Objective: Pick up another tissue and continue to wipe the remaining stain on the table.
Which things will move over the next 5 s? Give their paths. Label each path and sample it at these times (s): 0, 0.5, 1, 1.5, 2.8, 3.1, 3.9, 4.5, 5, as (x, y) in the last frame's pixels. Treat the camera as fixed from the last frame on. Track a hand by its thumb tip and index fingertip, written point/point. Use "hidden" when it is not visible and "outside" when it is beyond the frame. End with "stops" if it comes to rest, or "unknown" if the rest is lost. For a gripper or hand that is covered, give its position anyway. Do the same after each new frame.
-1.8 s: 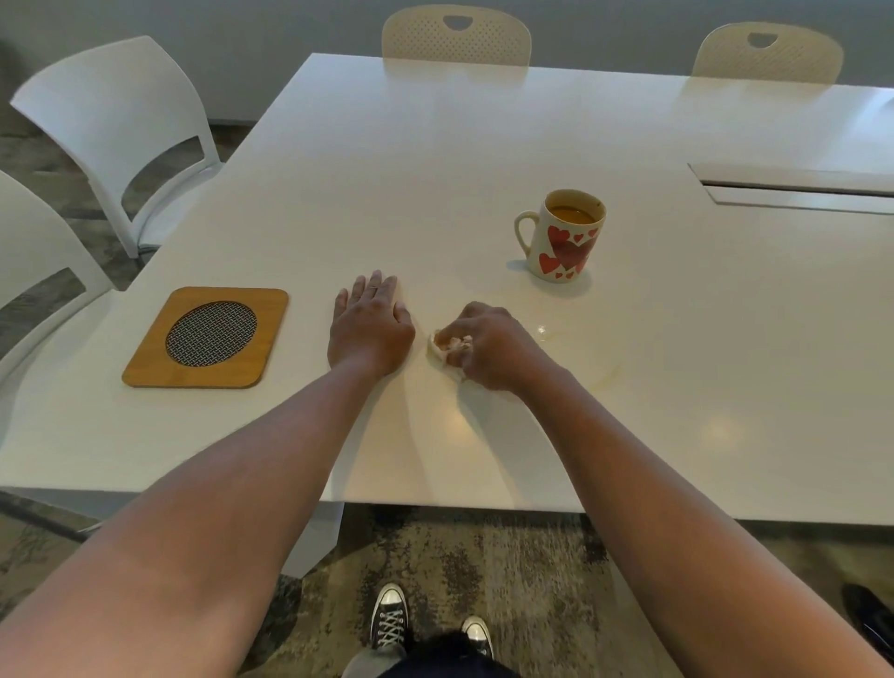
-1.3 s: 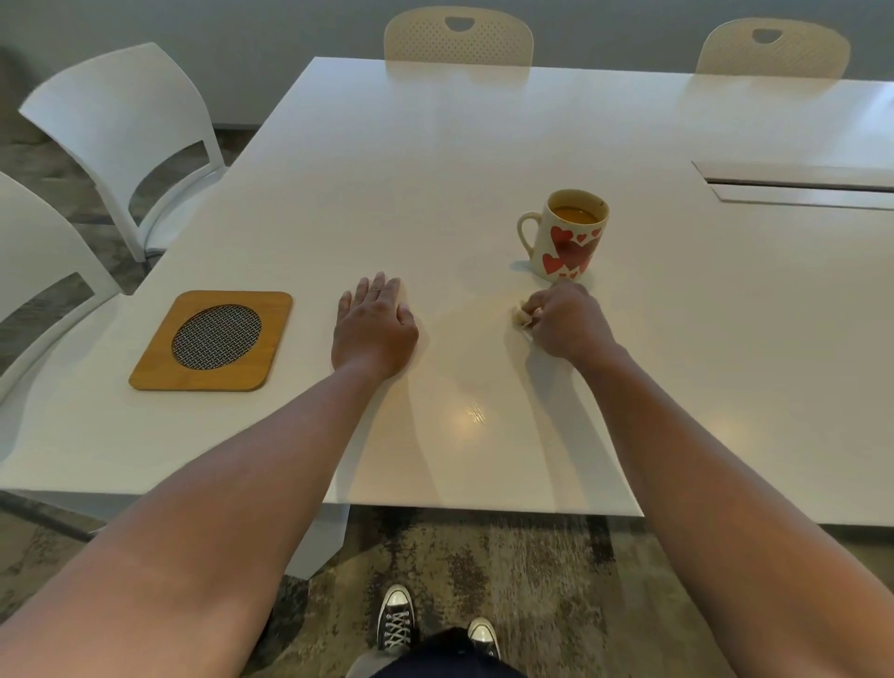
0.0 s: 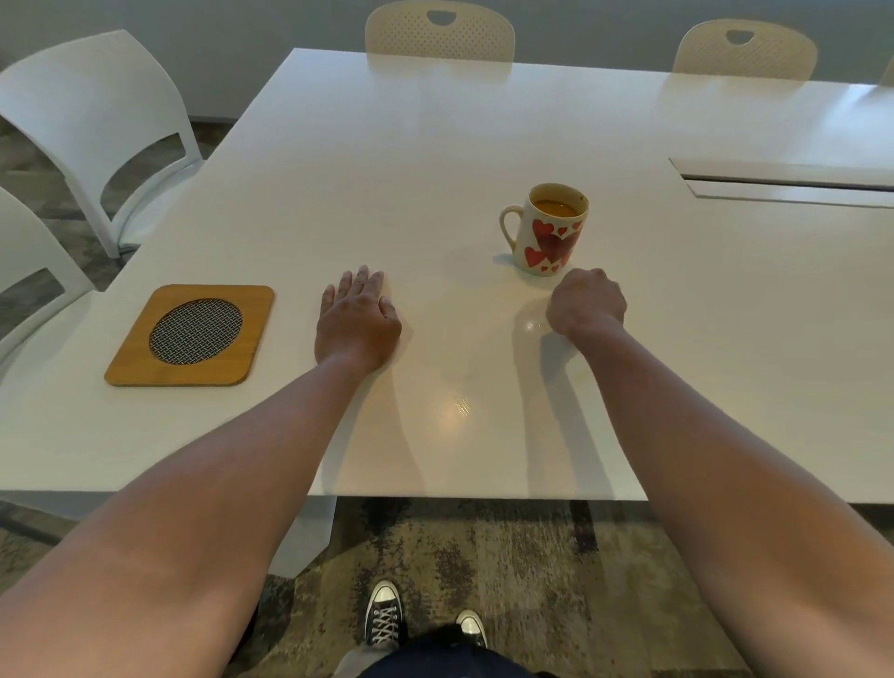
crumpled stained tissue: hidden (447, 350) (579, 347) (514, 387) (474, 314) (477, 312) (455, 411) (427, 357) (524, 289)
right hand: (568, 294)/(578, 290) (457, 334)/(444, 332) (571, 334)/(574, 330) (523, 363)/(520, 370) (487, 327)/(487, 316) (482, 315)/(485, 300) (463, 399)/(450, 395) (434, 347)/(414, 343) (536, 276)/(547, 265)

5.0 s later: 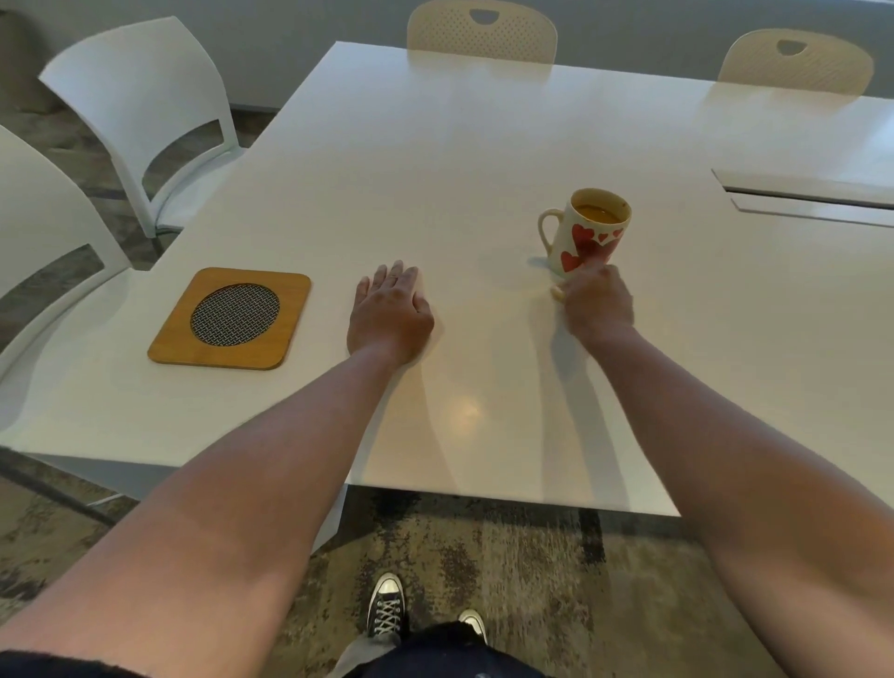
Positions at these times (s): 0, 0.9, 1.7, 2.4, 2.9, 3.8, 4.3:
crumpled stained tissue: (559, 294) (446, 327) (498, 308) (517, 367) (524, 299) (613, 390) (475, 391)
left hand: (414, 294)/(409, 264) (409, 297)/(408, 263) (406, 296)/(409, 263) (404, 296)/(408, 263) (405, 298)/(409, 263) (432, 295)/(409, 266) (419, 294)/(409, 264)
right hand: (572, 282)/(583, 271) (458, 323)/(437, 318) (510, 303)/(508, 299) (522, 354)/(512, 358) (531, 298)/(534, 288) (618, 379)/(616, 380) (479, 384)/(481, 374)

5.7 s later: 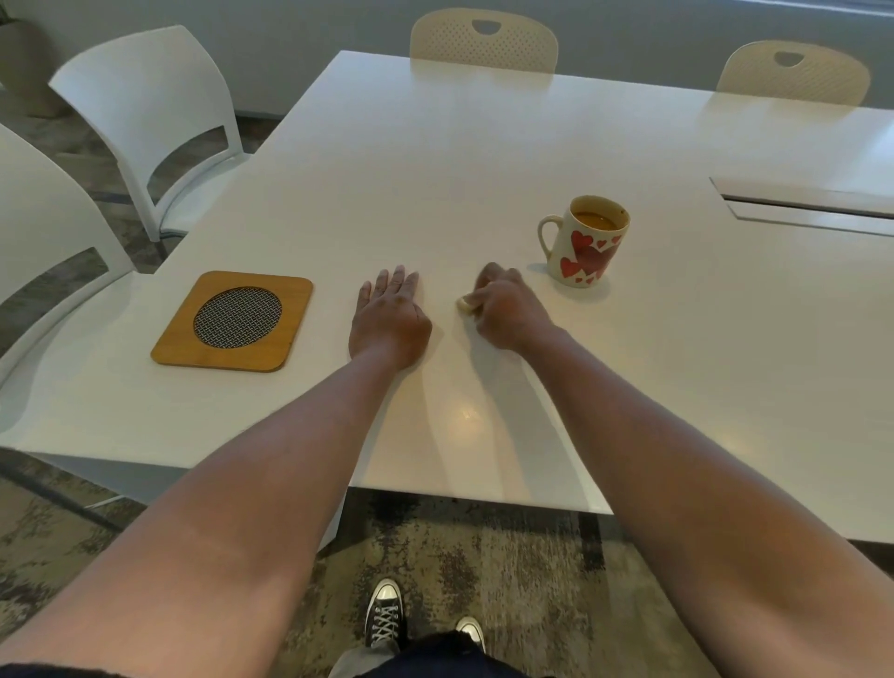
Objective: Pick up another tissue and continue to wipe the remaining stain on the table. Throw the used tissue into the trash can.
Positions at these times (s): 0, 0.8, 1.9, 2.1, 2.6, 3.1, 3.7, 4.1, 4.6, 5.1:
crumpled stained tissue: (468, 305) hidden (562, 382) (509, 391) (436, 312) (430, 296) (421, 275) (408, 270) (371, 275) (260, 306)
left hand: (406, 301)/(410, 268) (434, 302)/(411, 270) (420, 308)/(405, 276) (415, 309)/(401, 278) (413, 309)/(401, 279) (406, 302)/(400, 275) (394, 286)/(400, 275) (411, 296)/(391, 280) (378, 302)/(363, 293) (266, 328)/(264, 322)
right hand: (473, 302)/(469, 297) (595, 310)/(608, 295) (558, 371)/(561, 378) (508, 370)/(512, 382) (451, 301)/(446, 301) (468, 296)/(469, 293) (426, 287)/(424, 276) (410, 286)/(413, 273) (377, 282)/(395, 269) (272, 310)/(286, 306)

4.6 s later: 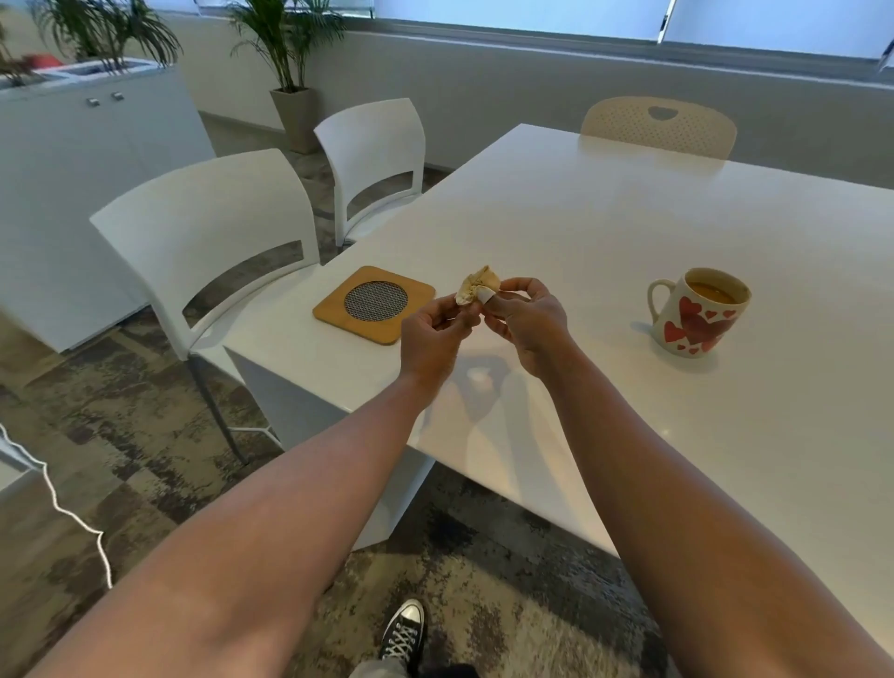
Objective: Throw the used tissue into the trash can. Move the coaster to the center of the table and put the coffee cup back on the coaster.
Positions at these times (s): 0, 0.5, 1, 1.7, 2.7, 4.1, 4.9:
crumpled stained tissue: (478, 287) (392, 286) (277, 260) (102, 299) (173, 456) hidden hidden
left hand: (477, 308)/(468, 301) (391, 303)/(391, 299) (279, 274)/(281, 271) (107, 309)/(104, 306) (152, 444)/(127, 459) (122, 370)/(107, 357) (253, 297)/(241, 273)
right hand: (481, 292)/(499, 287) (399, 291)/(408, 290) (288, 270)/(295, 267) (121, 312)/(125, 304) (195, 440)/(206, 427) (144, 362)/(143, 331) (272, 294)/(286, 263)

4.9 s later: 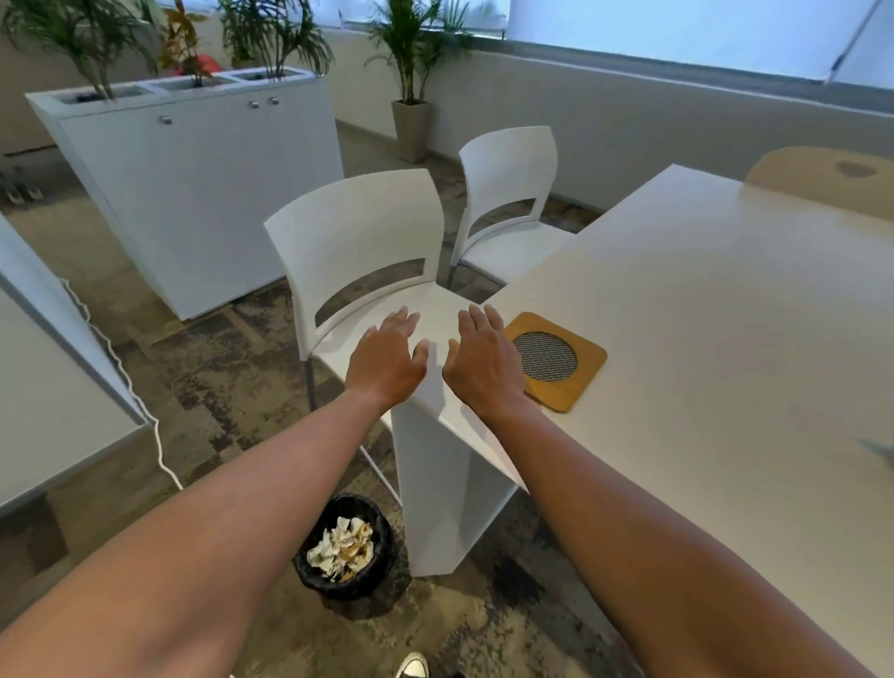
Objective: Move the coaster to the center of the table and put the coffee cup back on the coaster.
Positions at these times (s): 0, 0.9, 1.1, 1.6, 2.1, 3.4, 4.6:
square wooden coaster with mesh center: (545, 358) (542, 358) (541, 358) (542, 357) (559, 354) (745, 480) (754, 497)
left hand: (428, 337)/(415, 308) (517, 357)/(495, 336) (520, 354)/(500, 338) (516, 332)/(493, 318) (515, 331)/(521, 332) (706, 436)/(686, 431) (712, 451)/(693, 440)
right hand: (450, 338)/(465, 305) (575, 364)/(592, 362) (574, 371)/(591, 372) (577, 368)/(597, 368) (604, 365)/(624, 365) (814, 504)/(823, 515) (829, 526)/(843, 534)

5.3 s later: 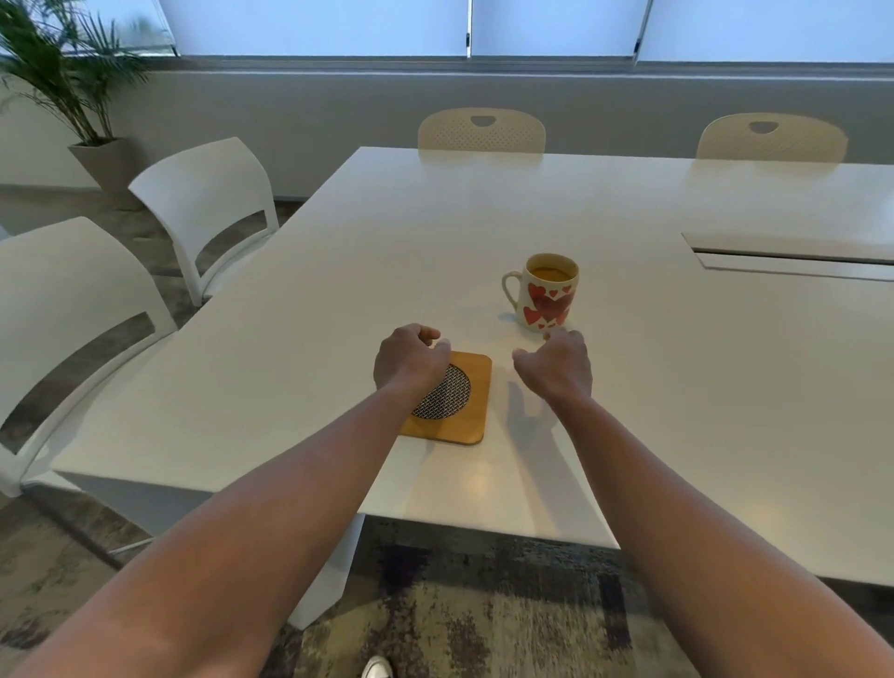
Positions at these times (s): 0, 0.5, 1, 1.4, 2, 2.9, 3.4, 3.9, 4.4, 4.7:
coffee mug with red hearts: (546, 294) (546, 294) (548, 291) (549, 293) (548, 292) (499, 283) (470, 299) (449, 316) (434, 341) (431, 356)
left hand: (444, 336)/(435, 332) (484, 307)/(474, 302) (504, 275)/(499, 287) (507, 274)/(512, 287) (509, 272)/(512, 277) (458, 260)/(463, 264) (428, 275)/(435, 280) (404, 293)/(412, 298) (387, 317)/(397, 321) (383, 330)/(393, 332)
right hand: (518, 349)/(548, 334) (523, 323)/(583, 298) (523, 304)/(566, 281) (525, 305)/(561, 274) (525, 304)/(560, 273) (471, 290)/(518, 262) (442, 306)/(491, 275) (417, 326)/(464, 288) (403, 357)/(454, 309) (400, 372)/(452, 323)

